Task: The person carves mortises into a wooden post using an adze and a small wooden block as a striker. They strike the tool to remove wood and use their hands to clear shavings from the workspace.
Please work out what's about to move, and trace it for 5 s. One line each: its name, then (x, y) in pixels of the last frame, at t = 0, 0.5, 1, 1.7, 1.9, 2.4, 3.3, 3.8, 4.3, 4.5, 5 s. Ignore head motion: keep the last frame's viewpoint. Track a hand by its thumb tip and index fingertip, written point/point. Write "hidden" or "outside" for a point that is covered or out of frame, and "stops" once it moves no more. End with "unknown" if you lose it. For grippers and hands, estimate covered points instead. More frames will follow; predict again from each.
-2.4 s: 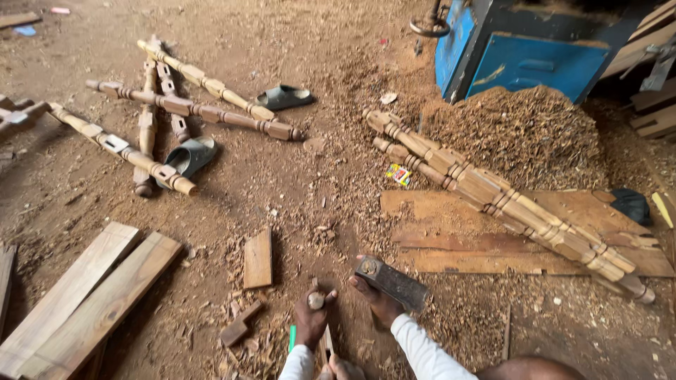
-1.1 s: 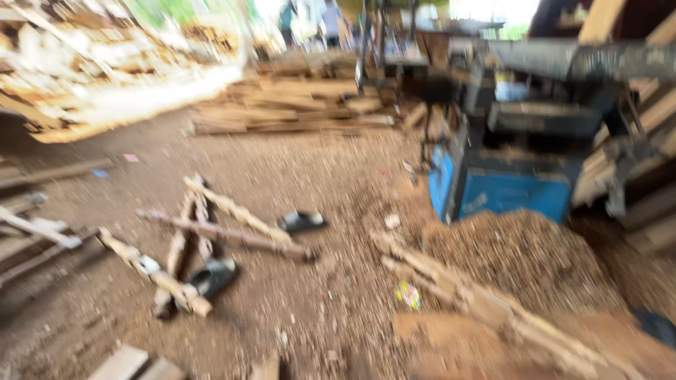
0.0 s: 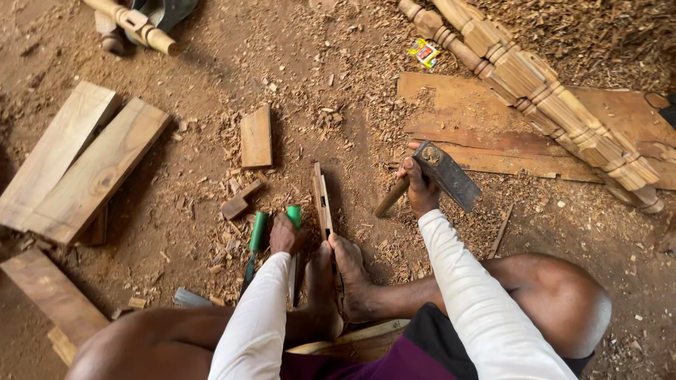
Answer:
steel adze with wooden handle: (436, 173) (438, 176) (437, 178) (436, 179) (434, 179) (385, 133) (345, 140) (365, 175) (404, 196) (405, 193) (403, 189)
green-handled chisel with wooden butt: (293, 241) (306, 169) (301, 168) (299, 169) (302, 168) (308, 166) hidden hidden (314, 180) (317, 185) (317, 185)
left hand: (303, 230)/(288, 219) (326, 159)/(318, 165) (321, 157)/(314, 163) (319, 158)/(313, 163) (322, 158)/(317, 163) (322, 160)/(323, 162) (330, 172)/(328, 168) (326, 173)/(321, 165) (330, 168)/(325, 168) (344, 184)/(337, 184) (333, 169)/(329, 176)
right hand: (408, 160)/(410, 146) (407, 165)/(410, 150) (406, 168)/(409, 152) (404, 169)/(409, 154) (405, 169)/(408, 154) (330, 155)/(352, 93) (297, 166)/(308, 158) (323, 195)/(331, 163) (368, 191)/(374, 172) (364, 189)/(375, 166) (362, 185)/(375, 161)

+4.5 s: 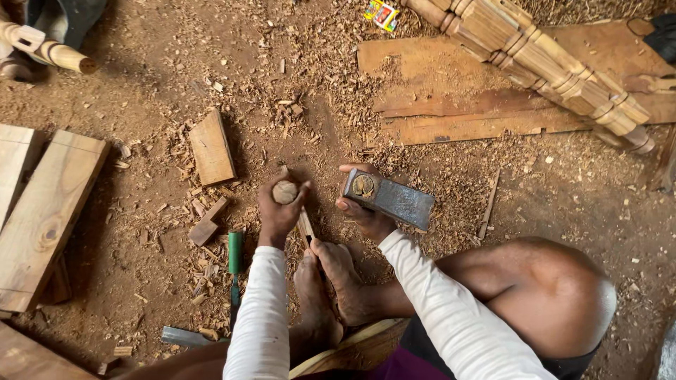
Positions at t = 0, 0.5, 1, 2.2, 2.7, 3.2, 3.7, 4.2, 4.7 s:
steel adze with wooden handle: (382, 196) (380, 192) (378, 192) (367, 196) (316, 172) (314, 171) (326, 187) (371, 189) (377, 192)
green-handled chisel with wooden butt: (285, 193) (284, 196) (284, 200) (284, 183) (281, 175) (278, 168) (276, 162) (229, 169) (267, 187)
left hand: (315, 186)/(308, 188) (298, 174)/(295, 183) (300, 178)/(294, 182) (302, 165)/(299, 175) (309, 185)/(298, 179) (283, 180)/(294, 178) (288, 157)/(289, 162) (247, 147)/(245, 153) (286, 176)/(278, 173)
right hand: (336, 201)/(344, 168) (332, 198)/(343, 162) (330, 202)/(341, 162) (320, 205)/(328, 164) (276, 213)/(283, 178) (258, 213)/(253, 156) (291, 217)/(292, 177) (324, 196)/(334, 166) (331, 197)/(340, 166)

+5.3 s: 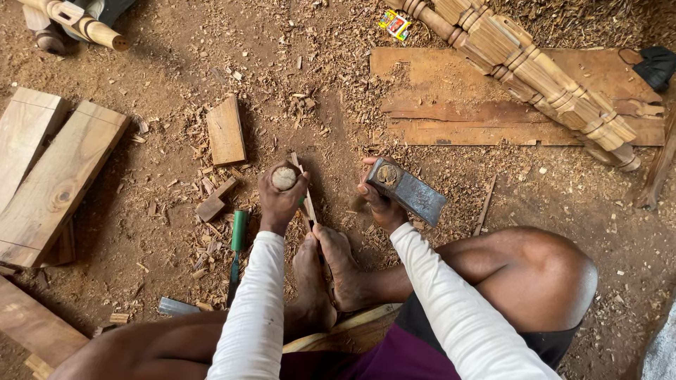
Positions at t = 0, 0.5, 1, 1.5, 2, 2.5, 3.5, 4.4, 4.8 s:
steel adze with wooden handle: (401, 188) (400, 192) (399, 193) (398, 191) (376, 187) (336, 162) (330, 185) (394, 167) (395, 157)
green-handled chisel with wooden butt: (285, 180) (297, 169) (275, 176) (275, 175) (305, 174) hidden hidden (281, 147) (281, 127)
left hand: (307, 174)/(300, 172) (303, 169)/(296, 153) (295, 166)/(290, 166) (290, 164)/(285, 163) (326, 172)/(319, 167) (307, 181)/(292, 169) (312, 185)/(288, 155) (294, 134)/(295, 137) (295, 117)/(285, 123)
right hand: (360, 187)/(366, 164) (356, 191)/(365, 166) (356, 191)/(365, 166) (356, 192)/(365, 166) (323, 199)/(331, 153) (296, 188)/(298, 144) (299, 197)/(310, 183) (359, 158)/(368, 138) (355, 147)/(367, 129)

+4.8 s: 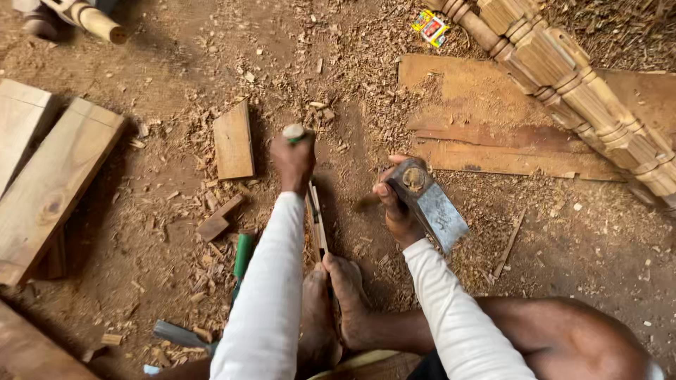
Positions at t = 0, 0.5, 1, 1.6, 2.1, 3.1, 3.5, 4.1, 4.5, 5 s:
steel adze with wooden handle: (425, 198) (431, 195) (434, 194) (434, 198) (433, 196) (434, 194) (431, 199) (431, 207) (414, 224) (391, 220)
green-handled chisel with wooden butt: (295, 141) (302, 152) (303, 189) (298, 222) (288, 198) (322, 202) (306, 177) (299, 188) (328, 201) (319, 189)
left hand: (311, 132)/(300, 138) (305, 112)/(304, 120) (306, 119)/(312, 150) (315, 208)/(316, 217) (311, 182)/(314, 189) (330, 198)/(328, 196) (337, 170)/(328, 171) (329, 179)/(319, 182) (358, 202)/(342, 187) (322, 188)/(337, 184)
right hand: (381, 186)/(394, 162) (390, 184)/(397, 161) (396, 183)/(401, 162) (394, 183)/(400, 165) (395, 182)/(401, 162) (395, 180)/(401, 159) (393, 186)/(398, 165) (392, 195)/(400, 170) (373, 216)/(389, 170) (327, 249)/(349, 187)

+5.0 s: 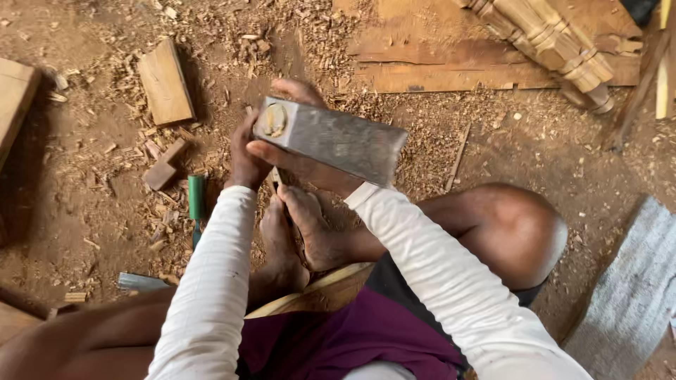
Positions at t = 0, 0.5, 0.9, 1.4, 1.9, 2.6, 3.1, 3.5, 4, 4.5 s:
steel adze with wooden handle: (322, 137) (298, 149) (346, 127) (349, 127) (341, 130) (347, 129) (355, 131) (351, 140) (369, 117) (367, 119)
green-handled chisel with wooden butt: (255, 126) (245, 117) (238, 110) (229, 88) (244, 96) (252, 109) (261, 100) (254, 94) (247, 102) (246, 186)
left hand: (260, 126)/(275, 121) (270, 159)/(256, 138) (253, 94)/(247, 102) (255, 69)/(241, 68) (254, 84)/(250, 80) (251, 74)/(249, 70) (255, 65)/(260, 68) (259, 61)/(254, 61) (249, 71)/(249, 77) (273, 170)/(271, 172)
right hand: (260, 170)/(277, 110) (263, 163)/(266, 127) (296, 121)/(305, 94) (313, 130)/(318, 103) (292, 126)/(303, 98) (304, 130)/(312, 104) (308, 130)/(318, 108) (310, 134)/(315, 111) (340, 120)/(337, 99) (334, 118)/(332, 97)

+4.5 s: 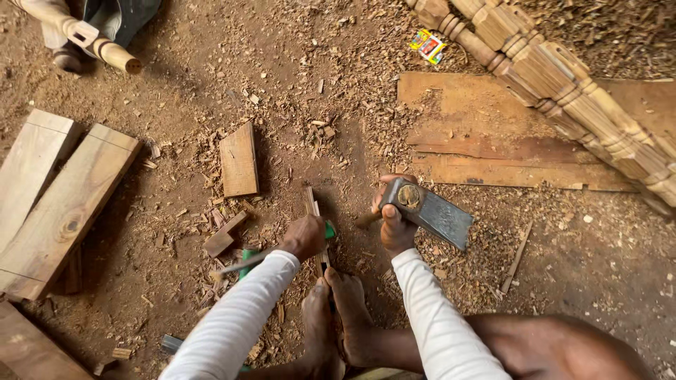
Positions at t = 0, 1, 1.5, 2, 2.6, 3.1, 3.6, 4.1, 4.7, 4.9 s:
steel adze with wooden handle: (420, 209) (423, 217) (421, 213) (420, 215) (421, 215) (419, 217) (379, 205) (372, 194) (342, 209) (375, 223)
green-handled chisel with wooden butt: (290, 245) (272, 237) (306, 196) (286, 188) (291, 206) (286, 202) hidden hidden hidden (300, 193)
left hand: (318, 232)/(316, 233) (303, 221)/(286, 207) (322, 182)/(310, 181) (302, 182)/(290, 174) (315, 193)/(310, 195) (308, 188)/(302, 191) (323, 199)/(323, 186) (292, 195)/(299, 187) (321, 199)/(311, 190) (308, 167)/(306, 166)
right hand: (388, 208)/(387, 181) (386, 215)/(383, 187) (386, 209)/(383, 182) (383, 211)/(381, 184) (384, 209)/(383, 183) (384, 212)/(385, 184) (305, 238)/(329, 156) (289, 248)/(318, 149) (297, 228)/(315, 197) (318, 248)/(329, 203)

